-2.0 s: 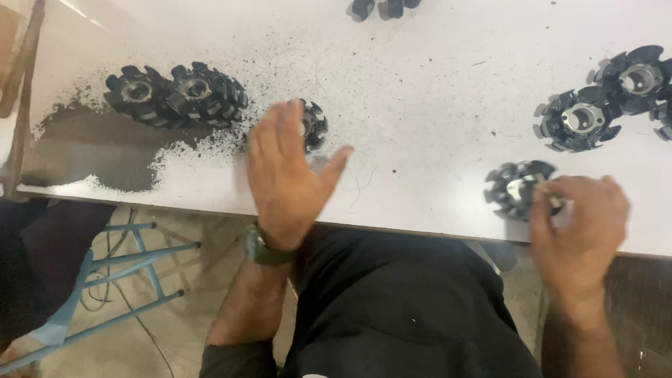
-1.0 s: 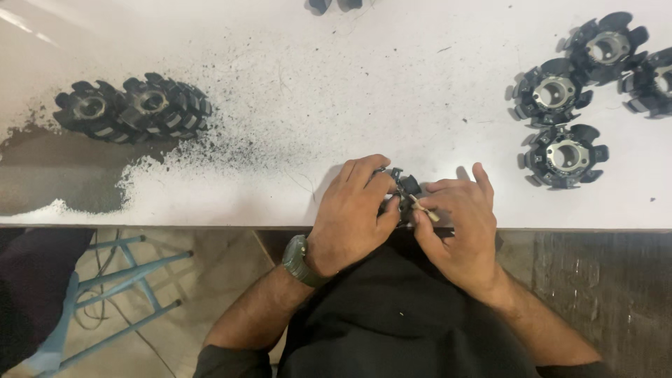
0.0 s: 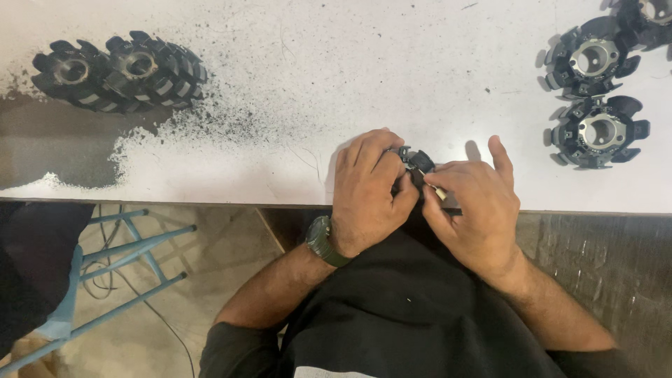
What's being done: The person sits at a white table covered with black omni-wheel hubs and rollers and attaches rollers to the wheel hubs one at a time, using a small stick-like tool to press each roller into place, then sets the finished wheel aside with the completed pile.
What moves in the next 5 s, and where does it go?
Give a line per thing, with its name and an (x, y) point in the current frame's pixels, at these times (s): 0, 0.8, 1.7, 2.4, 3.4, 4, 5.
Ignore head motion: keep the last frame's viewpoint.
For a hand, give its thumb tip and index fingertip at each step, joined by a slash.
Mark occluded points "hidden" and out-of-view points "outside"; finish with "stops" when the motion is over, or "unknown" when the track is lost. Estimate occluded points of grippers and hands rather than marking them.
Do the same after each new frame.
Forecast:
small blade tool with cream handle: (435, 188) (450, 179) (442, 171) (435, 187) (434, 188) (435, 179) hidden
black toothed wheel hub: (410, 174) (402, 178) (409, 175) (415, 178) (410, 177) (411, 174) (595, 91)
black toothed wheel hub: (170, 78) (170, 78) (170, 78) (170, 78) (170, 78) (170, 78) (168, 61)
black toothed wheel hub: (191, 85) (191, 85) (191, 85) (191, 85) (191, 85) (191, 85) (185, 67)
left hand: (404, 176)/(399, 171) (378, 168)/(362, 161) (389, 168)/(391, 155) (395, 171)/(394, 163) (393, 180)/(392, 169) (404, 177)/(400, 170) (196, 60)/(78, 25)
right hand: (429, 189)/(433, 179) (440, 180)/(449, 173) (431, 172)/(436, 163) (424, 181)/(429, 174) (424, 183)/(431, 178) (423, 175)/(430, 167) (606, 99)/(608, 100)

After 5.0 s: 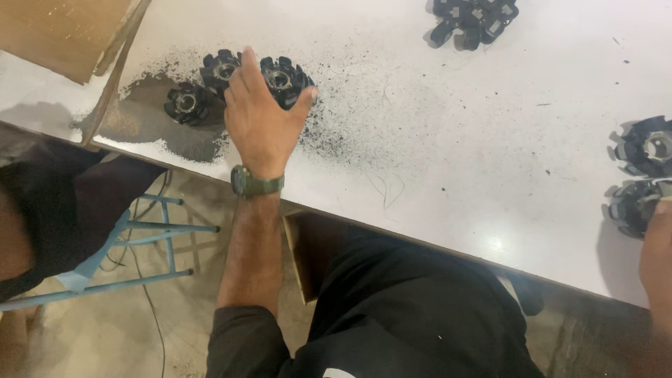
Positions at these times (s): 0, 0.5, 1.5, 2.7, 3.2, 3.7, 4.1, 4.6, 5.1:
small blade tool with cream handle: hidden hidden (526, 250) (499, 250) (503, 249) (502, 242) (498, 253) stops
black toothed wheel hub: (640, 207) (658, 213) stops
black toothed wheel hub: (278, 80) (360, 141) (482, 229) (479, 229) (477, 227) (474, 229) (479, 234) (478, 233) (487, 224)
black toothed wheel hub: (294, 89) (366, 154) (378, 165) stops
black toothed wheel hub: (304, 97) (371, 166) hidden hidden hidden hidden hidden hidden hidden
left hand: (313, 93)/(247, 50) (350, 176)/(340, 79) (476, 250)/(486, 228) (467, 228)/(466, 224) (467, 225)/(467, 208) (462, 226)/(471, 215) (469, 220)/(473, 207) (459, 229)/(463, 218) (456, 225)/(458, 207)
right hand: (650, 218)/(651, 220) (380, 265)/(380, 256) (517, 253)/(539, 245) (489, 247)/(500, 237) (496, 244)/(506, 237) (493, 238)/(504, 229) (488, 245)/(498, 240) (486, 243)/(495, 239) (506, 221)/(511, 214)

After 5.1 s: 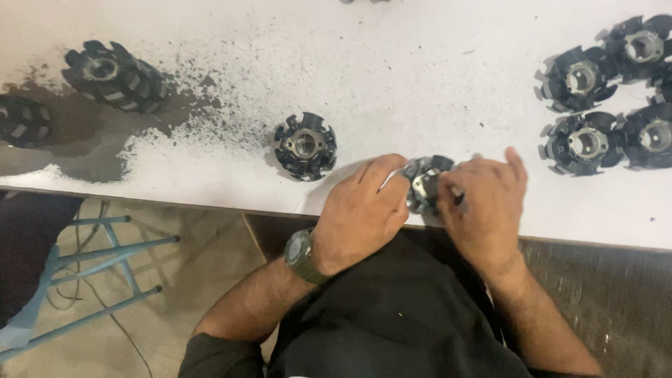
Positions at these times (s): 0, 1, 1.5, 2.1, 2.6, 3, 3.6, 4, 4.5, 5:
small blade tool with cream handle: (445, 210) (447, 206) (432, 213) (432, 210) (435, 208) (436, 201) (438, 201) (433, 215) (430, 210) (472, 178)
black toothed wheel hub: (430, 185) (512, 84) stops
black toothed wheel hub: (304, 145) (414, 196) (406, 196) stops
left hand: (400, 193)/(397, 175) (412, 210)/(413, 186) (401, 200)/(402, 189) (401, 194)/(398, 190) (392, 183)/(388, 172) (405, 198)/(398, 181) (393, 192)/(399, 183) (398, 190)/(401, 176) (392, 200)/(396, 188) (393, 208)/(396, 194)
right hand: (449, 177)/(451, 171) (440, 208)/(454, 199) (422, 210)/(430, 198) (422, 209)/(432, 198) (428, 204)/(435, 197) (428, 197)/(437, 190) (426, 199)/(433, 189) (422, 208)/(430, 202) (421, 206)/(428, 200) (417, 208)/(421, 203)

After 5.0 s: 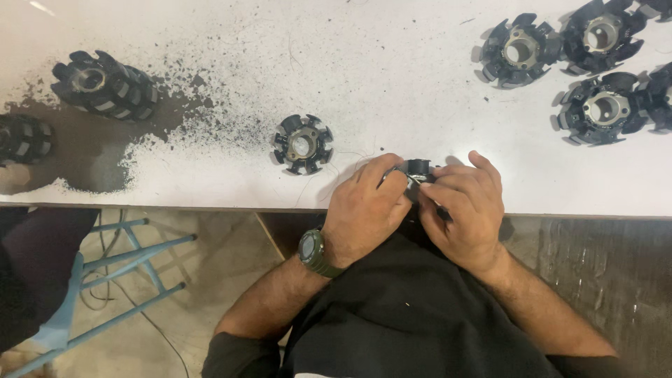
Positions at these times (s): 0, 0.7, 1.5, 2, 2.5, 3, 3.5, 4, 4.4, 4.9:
small blade tool with cream handle: (482, 155) (542, 103) (430, 182) (428, 178) (428, 181) (448, 169) (431, 166) (433, 166) (435, 179) (435, 179)
black toothed wheel hub: (414, 184) (520, 107) (527, 112) stops
black toothed wheel hub: (302, 145) (362, 147) (399, 170) (402, 169) (403, 169) (396, 172) (400, 171) (397, 172) (405, 178) (406, 179)
left hand: (398, 194)/(400, 180) (381, 170)/(345, 94) (396, 176)/(393, 164) (405, 174)/(398, 168) (396, 171)/(392, 166) (351, 150)/(340, 141) (390, 164)/(383, 152) (383, 163)/(386, 153) (394, 165)/(396, 150) (389, 182)/(392, 174)
right hand: (424, 192)/(427, 187) (537, 114)/(546, 108) (422, 181)/(425, 170) (421, 178)/(423, 166) (421, 178)/(422, 169) (437, 169)/(445, 160) (423, 167)/(427, 156) (423, 166)/(425, 155) (424, 175)/(429, 166) (422, 175)/(430, 166)

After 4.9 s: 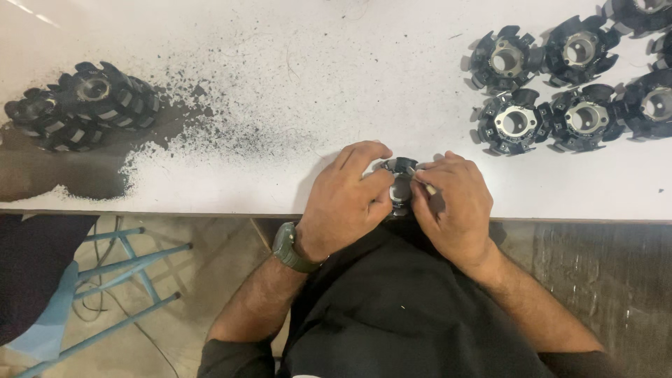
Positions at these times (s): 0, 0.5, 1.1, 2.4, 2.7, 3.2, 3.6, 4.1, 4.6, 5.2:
small blade tool with cream handle: (427, 186) (425, 200) (409, 189) (419, 102) stops
black toothed wheel hub: (586, 119) (586, 119) (586, 119) (645, 106) (649, 132) outside outside outside outside outside
black toothed wheel hub: (503, 61) (503, 61) (503, 61) (503, 61) (503, 61) (503, 61) (503, 61) (503, 61) (616, 28) (506, 58)
black toothed wheel hub: (512, 122) (512, 122) (512, 122) (512, 122) (512, 122) (512, 122) (536, 157) outside outside outside
black toothed wheel hub: (399, 186) (401, 188) (402, 185) (526, 125) (505, 148) (629, 127) (613, 142) outside outside outside
black toothed wheel hub: (579, 49) (579, 49) (579, 49) (579, 49) (579, 49) (579, 49) (579, 49) (579, 49) (532, 61) (485, 74)
left hand: (383, 188)/(386, 181) (386, 175)/(387, 165) (385, 191)/(386, 177) (522, 163)/(529, 79) (503, 185)/(507, 107) (609, 172)/(657, 81) (580, 186)/(636, 95) outside (595, 82)/outside (499, 105)/(507, 25)
right hand: (415, 182)/(422, 173) (413, 194)/(419, 186) (409, 193)/(412, 188) (594, 150)/(643, 114) (598, 160)/(645, 145) outside outside outside outside (590, 36)/(632, 6)

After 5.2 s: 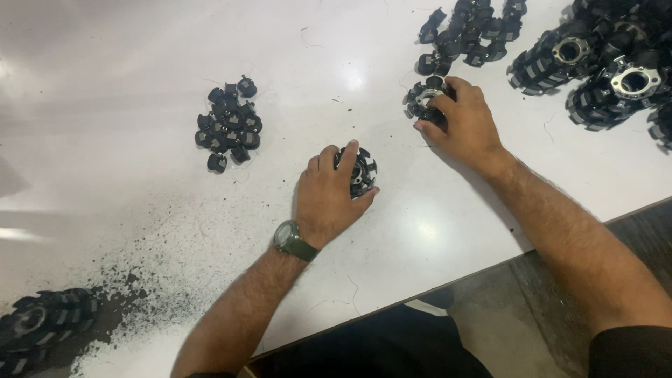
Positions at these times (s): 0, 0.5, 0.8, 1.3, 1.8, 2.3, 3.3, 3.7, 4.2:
small blade tool with cream handle: (310, 220) (310, 220) (310, 220) (310, 220) (310, 220) (310, 220) (336, 284) (367, 234) (355, 249)
black toothed wheel hub: (356, 170) (345, 173) (389, 201) (507, 158) hidden hidden hidden hidden hidden
black toothed wheel hub: (353, 180) (345, 183) (381, 213) (486, 162) hidden hidden hidden hidden hidden
black toothed wheel hub: (429, 102) (451, 119) (402, 189) (521, 149) hidden hidden hidden hidden hidden
stack of black wheel hubs: (50, 320) (50, 320) (50, 320) (50, 320) (50, 320) (50, 320) (50, 320) (72, 285) (214, 279)
left hand: (376, 195)/(353, 144) (373, 201)/(338, 150) (391, 227)/(363, 155) (392, 274)/(387, 202) (274, 321)/(269, 290) (368, 300)/(349, 254) (173, 346)/(123, 315) (92, 250)/(43, 261) (243, 283)/(176, 242)
right hand: (417, 127)/(431, 102) (439, 149)/(451, 127) (395, 226)/(408, 197) (483, 190)/(517, 150) (471, 161)/(481, 133) (342, 203)/(331, 190) (351, 278)/(346, 278) (379, 236)/(377, 234) (367, 249)/(370, 241)

